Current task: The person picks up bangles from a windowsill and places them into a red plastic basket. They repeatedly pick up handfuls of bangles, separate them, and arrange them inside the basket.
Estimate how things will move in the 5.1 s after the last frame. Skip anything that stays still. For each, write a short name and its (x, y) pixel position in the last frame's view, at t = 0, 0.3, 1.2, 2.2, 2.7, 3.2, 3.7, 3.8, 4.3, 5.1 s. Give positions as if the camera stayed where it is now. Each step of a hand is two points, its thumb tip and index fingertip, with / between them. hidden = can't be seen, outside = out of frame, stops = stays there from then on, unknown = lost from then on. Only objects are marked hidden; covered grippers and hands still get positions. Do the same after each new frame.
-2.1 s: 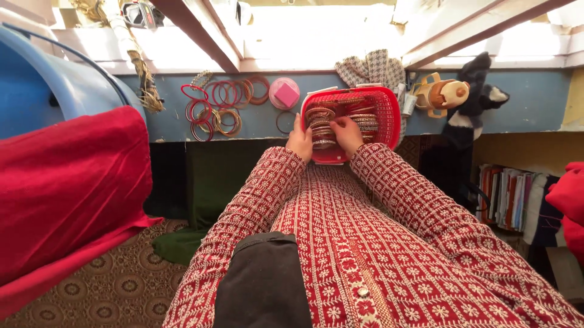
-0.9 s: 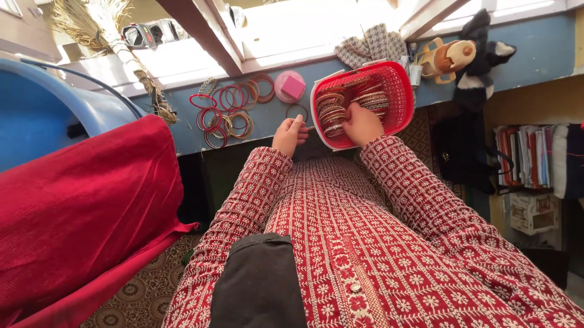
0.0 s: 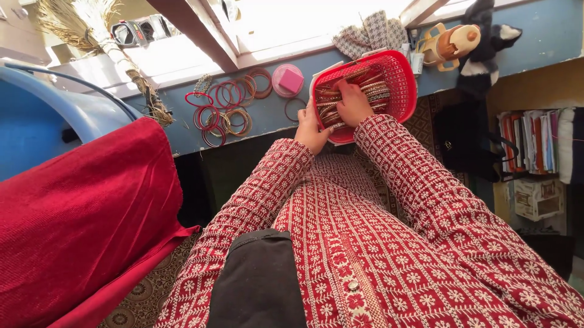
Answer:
bunch of gold bangles: (236, 121) (236, 121) (236, 121) (251, 118) (299, 105) (371, 91) (374, 88) (370, 87) (355, 82) (334, 94)
bunch of red and silver bangles: (210, 119) (210, 119) (210, 119) (217, 123) (219, 100) stops
left hand: (331, 128)/(310, 96) (336, 128)/(310, 95) (235, 147)/(219, 132) (235, 142)/(227, 132) (250, 110)/(236, 92) (344, 123)/(342, 87) (341, 100)/(338, 95) (342, 106)/(338, 94) (339, 99)/(334, 85) (340, 114)/(334, 108)
right hand: (340, 104)/(335, 90) (340, 103)/(328, 89) (261, 131)/(254, 127) (257, 134)/(253, 123) (310, 109)/(307, 107) (365, 104)/(366, 101) (365, 104)/(367, 100) (364, 104)/(363, 100) (351, 99)/(351, 93) (340, 106)/(345, 106)

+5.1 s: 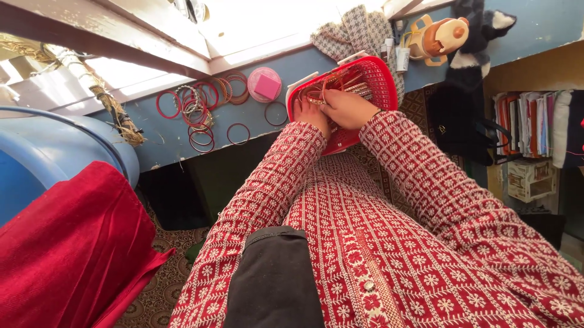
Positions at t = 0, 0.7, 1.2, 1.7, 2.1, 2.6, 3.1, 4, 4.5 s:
left hand: (324, 111)/(318, 105) (321, 117)/(316, 105) (321, 116)/(317, 98) (305, 110)/(303, 87) (298, 109)/(285, 90) (298, 106)/(286, 89) (297, 105)/(287, 90) (297, 107)/(289, 97) (297, 107)/(290, 99)
right hand: (323, 107)/(329, 106) (338, 101)/(338, 96) (328, 95)/(323, 91) (325, 112)/(330, 91) (321, 91)/(318, 88) (315, 108)/(333, 107) (306, 116)/(326, 111) (354, 90)/(356, 90) (343, 108)/(329, 93)

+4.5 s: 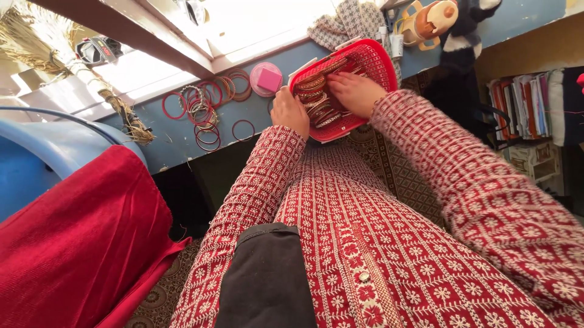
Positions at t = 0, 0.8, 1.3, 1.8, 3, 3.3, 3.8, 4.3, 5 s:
bunch of red and silver bangles: (200, 107) (200, 107) (200, 107) (197, 110) (193, 109) (190, 102) (200, 106) (215, 103) (337, 91)
bunch of copper-brown bangles: (235, 87) (235, 87) (235, 87) (235, 87) (228, 90) (229, 87) (227, 97) (253, 93) (360, 87)
left hand: (297, 98)/(290, 90) (298, 97)/(290, 90) (218, 134)/(203, 110) (207, 132)/(205, 112) (207, 119)/(201, 104) (203, 110)/(196, 98) (209, 108)/(191, 105) (227, 106)/(206, 100) (340, 98)/(327, 90)
right hand: (342, 98)/(328, 83) (351, 82)/(354, 81) (256, 105)/(258, 102) (245, 138)/(245, 133) (228, 99)/(226, 95) (232, 95)/(229, 90) (226, 106)/(230, 103) (244, 106)/(244, 94) (359, 93)/(355, 86)

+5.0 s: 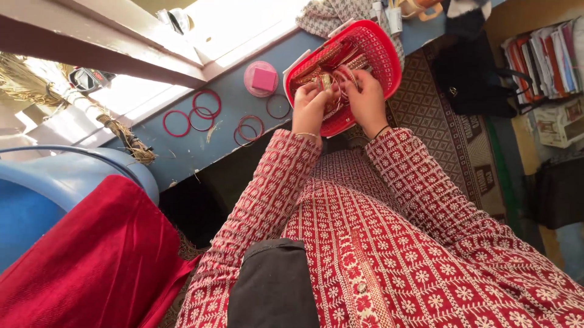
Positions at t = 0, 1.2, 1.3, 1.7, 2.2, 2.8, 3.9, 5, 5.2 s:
bunch of red and silver bangles: (324, 85) (330, 85) (328, 83) (326, 87) (336, 87) (343, 88) (338, 91) (327, 91) (329, 91)
left hand: (327, 92)/(314, 84) (332, 85)/(325, 88) (338, 84)/(329, 86) (329, 91)/(331, 93) (343, 90)/(343, 90) (334, 89)/(341, 95) (337, 124)/(331, 110) (327, 104)/(322, 103) (324, 102)/(322, 103)
right hand: (346, 85)/(341, 78) (343, 91)/(342, 81) (342, 88)/(340, 79) (335, 85)/(331, 81) (342, 83)/(343, 77) (349, 90)/(344, 86) (342, 93)/(340, 81) (322, 98)/(329, 94) (332, 89)/(336, 89)

